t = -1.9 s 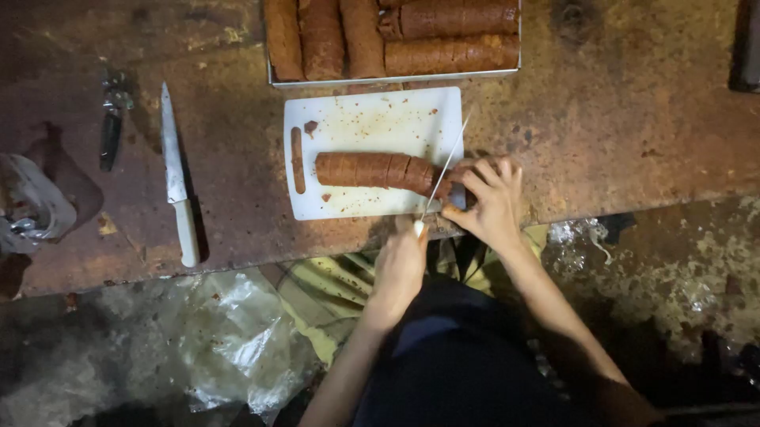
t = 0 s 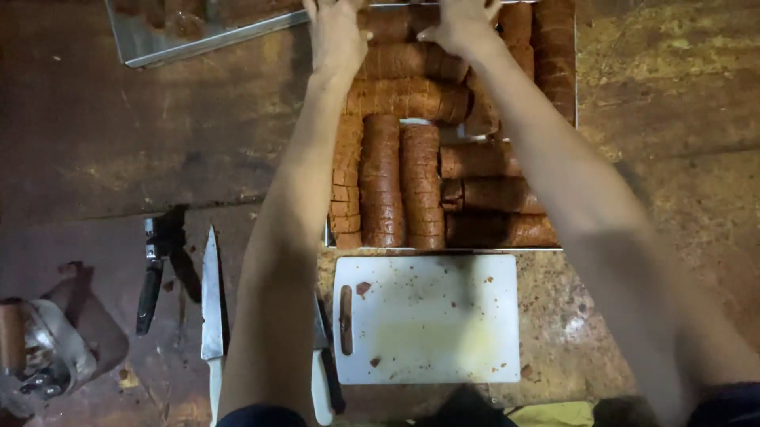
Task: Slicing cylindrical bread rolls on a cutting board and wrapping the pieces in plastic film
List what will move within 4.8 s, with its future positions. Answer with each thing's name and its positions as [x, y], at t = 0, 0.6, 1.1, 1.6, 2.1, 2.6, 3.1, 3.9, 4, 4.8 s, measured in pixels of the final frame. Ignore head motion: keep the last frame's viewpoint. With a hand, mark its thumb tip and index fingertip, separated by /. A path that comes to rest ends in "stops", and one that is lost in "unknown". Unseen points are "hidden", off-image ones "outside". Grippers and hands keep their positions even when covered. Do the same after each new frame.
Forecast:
white-handled slicing knife: [319, 350] [319, 350] [319, 350] [319, 350] [319, 350] [319, 350] [319, 350] [292, 398] [277, 412] [285, 381]
brown bread roll: [398, 24] [410, 23] [435, 2] hidden hidden hidden hidden hidden hidden hidden
metal tray full of sliced rolls: [451, 125] [451, 125] [487, 101] [584, 63] [719, 11] stops
metal tray with wrapped rolls: [202, 24] [202, 24] [202, 24] [202, 24] outside [246, 16] [324, 90] [419, 225] stops
pair of plastic-wrapped rolls: hidden hidden hidden [287, 11] outside [340, 59] [381, 122] [467, 236] [466, 240] [465, 271]
bunch of thin plastic-wrapped rolls: hidden hidden hidden outside [309, 2] [340, 40] [373, 82] [476, 194] stops
plastic-wrapped bread roll: hidden hidden hidden hidden hidden hidden [355, 53] [477, 156] stops
brown bread roll: hidden hidden hidden [199, 4] outside [189, 27] [271, 101] [371, 194] stops
small bread scrap: hidden hidden [385, 163] outside [321, 239] outside hidden hidden hidden hidden
left hand: [362, 29]/outside [335, 86]/[319, 60] [392, 164]/[395, 172] outside [315, 232]/[328, 237] [227, 420]/[247, 400] outside/[292, 425] [306, 407]/[292, 408] [298, 412]/[286, 420] [303, 399]/[286, 408]
right hand: [421, 39]/outside [464, 267]/[470, 212] [563, 211]/[547, 186] unknown

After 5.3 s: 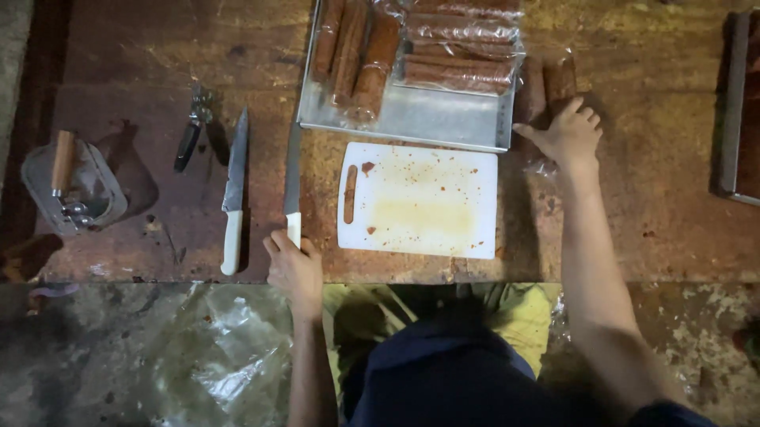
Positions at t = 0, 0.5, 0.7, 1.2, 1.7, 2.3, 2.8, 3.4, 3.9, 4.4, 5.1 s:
pair of plastic-wrapped rolls: [549, 97] [534, 115] stops
bunch of thin plastic-wrapped rolls: [457, 69] [443, 69] [448, 68] [588, 100] [591, 121] stops
plastic-wrapped bread roll: [461, 30] [461, 30] [461, 30] [461, 30] [451, 29] [628, 48] [568, 102] stops
brown bread roll: [375, 66] [375, 66] [375, 66] [375, 66] [375, 66] [375, 66] [375, 66] [407, 90] [412, 213] [445, 193] [417, 203]
clear plastic film sheet: hidden hidden hidden hidden hidden hidden hidden [404, 98] [411, 221] [385, 220] [220, 366]
left hand: [300, 244]/[288, 241] [304, 237]/[289, 242] [303, 237]/[287, 241] [302, 240]/[288, 243] [304, 239]/[289, 243] [303, 240]/[291, 247] [314, 242]/[296, 246] [360, 232]/[345, 221] [424, 211]/[403, 205] [356, 225]/[373, 204] [240, 399]/[241, 397]
right hand: [516, 128]/[582, 101] [448, 107]/[467, 48] [453, 105]/[479, 60] [581, 106]/[620, 103] [469, 62]/[471, 17] [584, 74]/[636, 70] [417, 87]/[418, 73] [389, 126]/[401, 101] [436, 204]/[419, 168] [447, 191]/[440, 181] [408, 230]/[397, 178]

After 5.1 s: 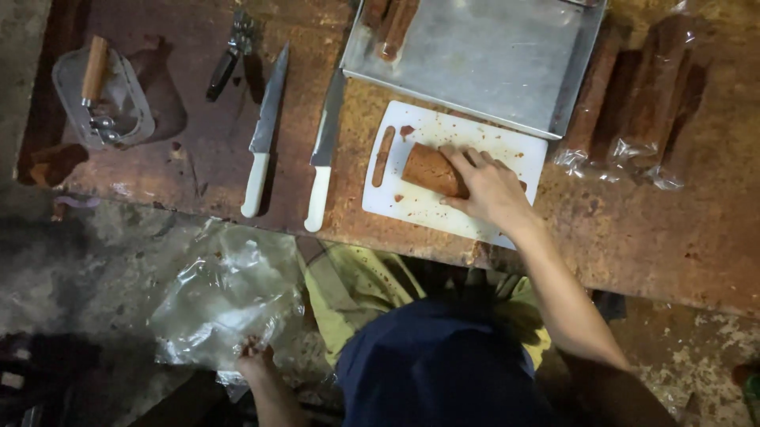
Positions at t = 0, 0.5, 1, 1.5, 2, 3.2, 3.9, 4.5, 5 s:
white-handled slicing knife: [324, 149] [324, 149] [397, 170] [435, 135] [394, 228] [404, 233] [453, 173] [442, 197] [476, 162]
brown bread roll: [457, 177] [458, 175] [463, 171] [468, 170] [464, 168] [466, 169] [467, 170] [472, 169] [465, 169]
left hand: [241, 337]/[242, 335] [309, 194]/[277, 190] [389, 215]/[375, 207] [426, 179]/[410, 184] [388, 267]/[367, 264] [397, 279]/[373, 273] [441, 218]/[425, 226] [431, 247]/[412, 247] [461, 210]/[443, 214]
right hand: [440, 204]/[440, 146] [445, 201]/[445, 153] [434, 192]/[438, 149] [431, 188]/[444, 156] [440, 191]/[444, 154] [461, 203]/[465, 162] [460, 193]/[472, 165] [473, 204]/[482, 160] [469, 198]/[481, 164]

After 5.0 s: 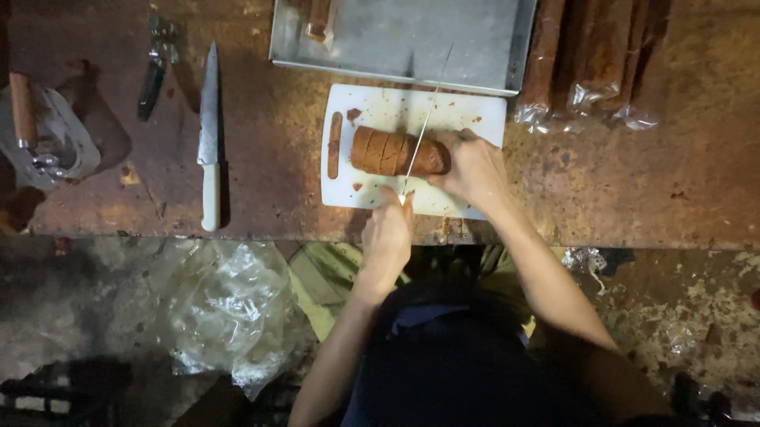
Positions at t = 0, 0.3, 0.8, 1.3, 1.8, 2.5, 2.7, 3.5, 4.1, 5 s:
white-handled slicing knife: [417, 148] [390, 224] [426, 150] [420, 180] [422, 197] [407, 228] [414, 222] [417, 230] [485, 139] [305, 177]
left hand: [413, 200]/[398, 207] [391, 272]/[379, 282] [425, 206]/[407, 211] [417, 232]/[406, 243] [423, 240]/[402, 240] [411, 267]/[393, 274] [406, 272]/[402, 266] [415, 270]/[393, 267] [471, 192]/[451, 191] [327, 208]/[311, 214]
right hand: [423, 184]/[431, 145] [427, 185]/[432, 144] [446, 190]/[449, 145] [439, 186]/[446, 148] [456, 200]/[457, 150] [457, 189]/[468, 155] [468, 190]/[471, 153] [468, 186]/[484, 159] [477, 188]/[489, 161] [468, 191]/[474, 145]

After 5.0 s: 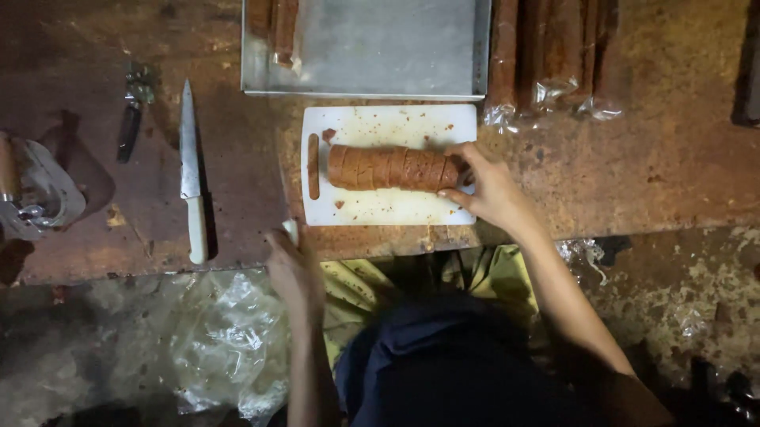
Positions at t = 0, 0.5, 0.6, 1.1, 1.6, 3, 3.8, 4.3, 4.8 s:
white-handled slicing knife: [286, 202] [272, 172] [272, 172] [272, 172] [272, 172] [272, 172] [272, 172] [268, 182] [338, 136]
brown bread roll: [395, 168] [388, 160] [389, 129] [420, 64] [426, 71] stops
brown bread roll: hidden hidden hidden outside outside [356, 175] [374, 185] [373, 179] [382, 175]
clear plastic film sheet: hidden hidden hidden hidden outside [244, 291] [226, 344] stops
left hand: [308, 230]/[294, 238] [373, 182]/[354, 134] [375, 151]/[357, 101] [400, 79]/[381, 37] [345, 162]/[347, 159] [163, 336]/[164, 357] [244, 306]/[239, 311] [297, 229]/[276, 219] [340, 192]/[332, 199]
right hand: [444, 198]/[443, 154] [414, 187]/[418, 143] [412, 154]/[420, 104] [423, 36]/[433, 8] outside [381, 181]/[350, 169] [374, 207]/[363, 165] [352, 197]/[344, 162] [356, 195]/[354, 163]

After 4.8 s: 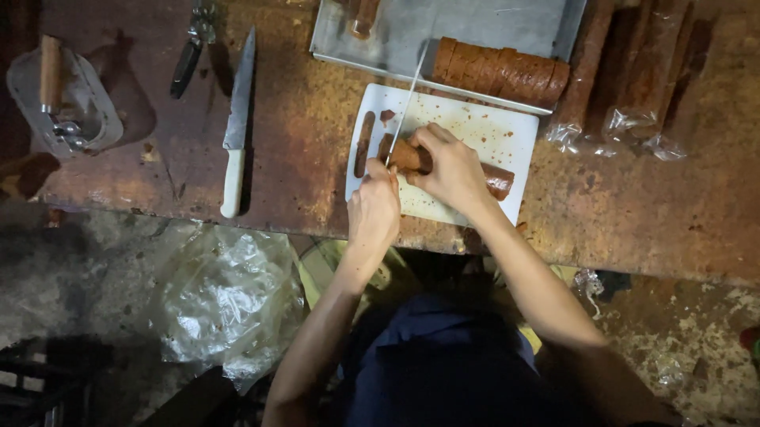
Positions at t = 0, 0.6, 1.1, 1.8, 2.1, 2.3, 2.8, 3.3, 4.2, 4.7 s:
white-handled slicing knife: [403, 119] [372, 217] [415, 123] [395, 196] [436, 119] [418, 163] [403, 210] [442, 144] [467, 131] [412, 237]
left hand: [395, 175]/[384, 181] [369, 267]/[350, 265] [411, 179]/[394, 181] [400, 246]/[380, 246] [433, 179]/[416, 187] [414, 215]/[400, 217] [402, 267]/[382, 259] [437, 202]/[424, 211] [461, 189]/[442, 192] [400, 285]/[388, 290]
right hand: [408, 181]/[415, 150] [421, 187]/[422, 149] [423, 181]/[431, 150] [440, 187]/[445, 151] [438, 185]/[446, 155] [435, 182]/[446, 154] [451, 192]/[453, 153] [443, 188]/[458, 161] [463, 197]/[473, 166] [467, 196]/[479, 161]

